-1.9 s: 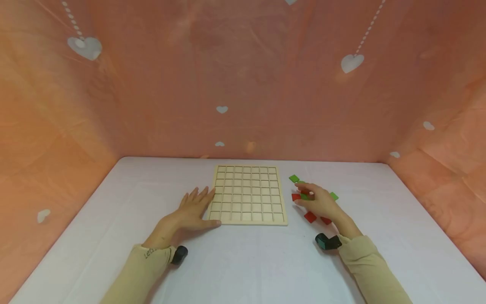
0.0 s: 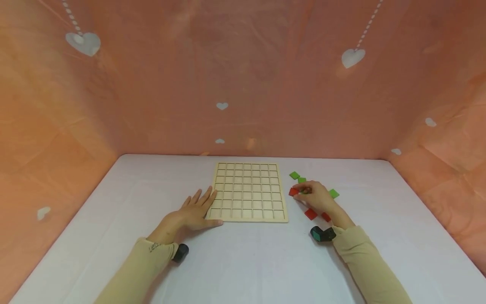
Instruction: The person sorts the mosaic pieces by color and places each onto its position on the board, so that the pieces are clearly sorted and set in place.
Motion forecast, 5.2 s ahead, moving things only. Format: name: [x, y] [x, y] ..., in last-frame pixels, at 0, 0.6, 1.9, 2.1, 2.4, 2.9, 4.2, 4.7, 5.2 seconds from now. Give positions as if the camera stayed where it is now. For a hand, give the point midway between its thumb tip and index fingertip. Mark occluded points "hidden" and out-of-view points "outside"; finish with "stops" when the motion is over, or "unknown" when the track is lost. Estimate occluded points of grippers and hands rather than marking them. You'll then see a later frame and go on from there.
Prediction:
red square mosaic tile: [293, 192] [288, 182] [258, 180] [253, 180] [246, 179] [238, 179] [222, 179] stops
right hand: [292, 192] [285, 184] [255, 180] [249, 180] [242, 181] [235, 180] [218, 181] stops

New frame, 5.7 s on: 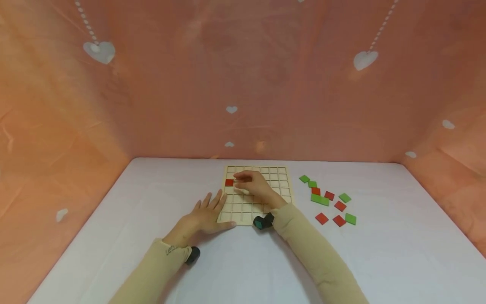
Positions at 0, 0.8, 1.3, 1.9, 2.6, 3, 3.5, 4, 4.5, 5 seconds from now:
right hand: [231, 181] [247, 183] [258, 183] [271, 183] [290, 184] [298, 184] [311, 184] [314, 188] stops

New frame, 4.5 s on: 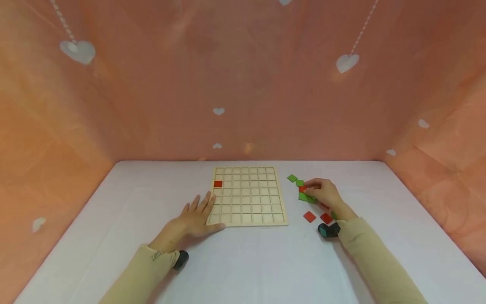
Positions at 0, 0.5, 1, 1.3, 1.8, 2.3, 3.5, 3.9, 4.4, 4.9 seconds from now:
red square mosaic tile: [302, 189] [302, 189] [301, 189] [300, 189] [297, 187] [290, 184] [272, 180] [264, 179] [254, 178] [245, 178]
right hand: [301, 189] [300, 188] [298, 189] [297, 188] [292, 187] [286, 186] [268, 182] [260, 180] [249, 180] [240, 179]

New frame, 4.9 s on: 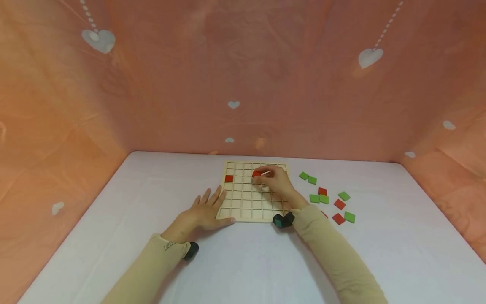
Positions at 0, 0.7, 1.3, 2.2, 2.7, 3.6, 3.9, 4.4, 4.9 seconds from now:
red square mosaic tile: [257, 174] [247, 175] [242, 175] [239, 178] stops
right hand: [251, 175] [241, 177] [236, 176] [234, 180] [234, 179] [239, 179] [243, 180] [250, 182] [259, 183]

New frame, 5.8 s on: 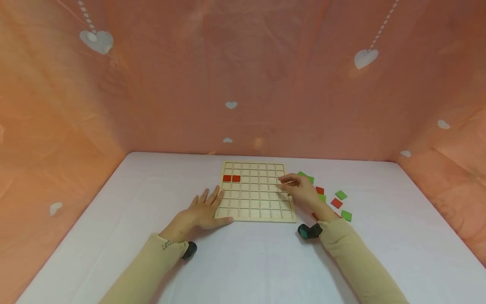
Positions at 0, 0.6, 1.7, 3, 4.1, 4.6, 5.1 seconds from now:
right hand: [276, 183] [287, 183] [303, 183] [317, 186] [311, 186] stops

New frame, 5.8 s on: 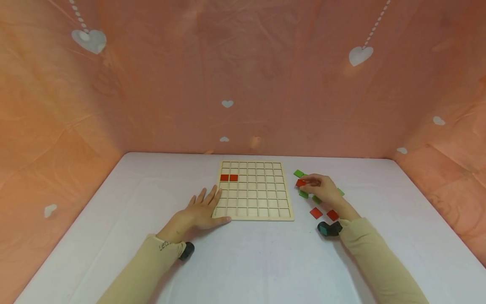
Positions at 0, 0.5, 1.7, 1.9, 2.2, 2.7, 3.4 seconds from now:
red square mosaic tile: [301, 182] [292, 181] [263, 179] [259, 179] [253, 178] [245, 178] [243, 177]
right hand: [298, 184] [289, 183] [260, 180] [256, 180] [249, 179] [241, 179] [239, 179]

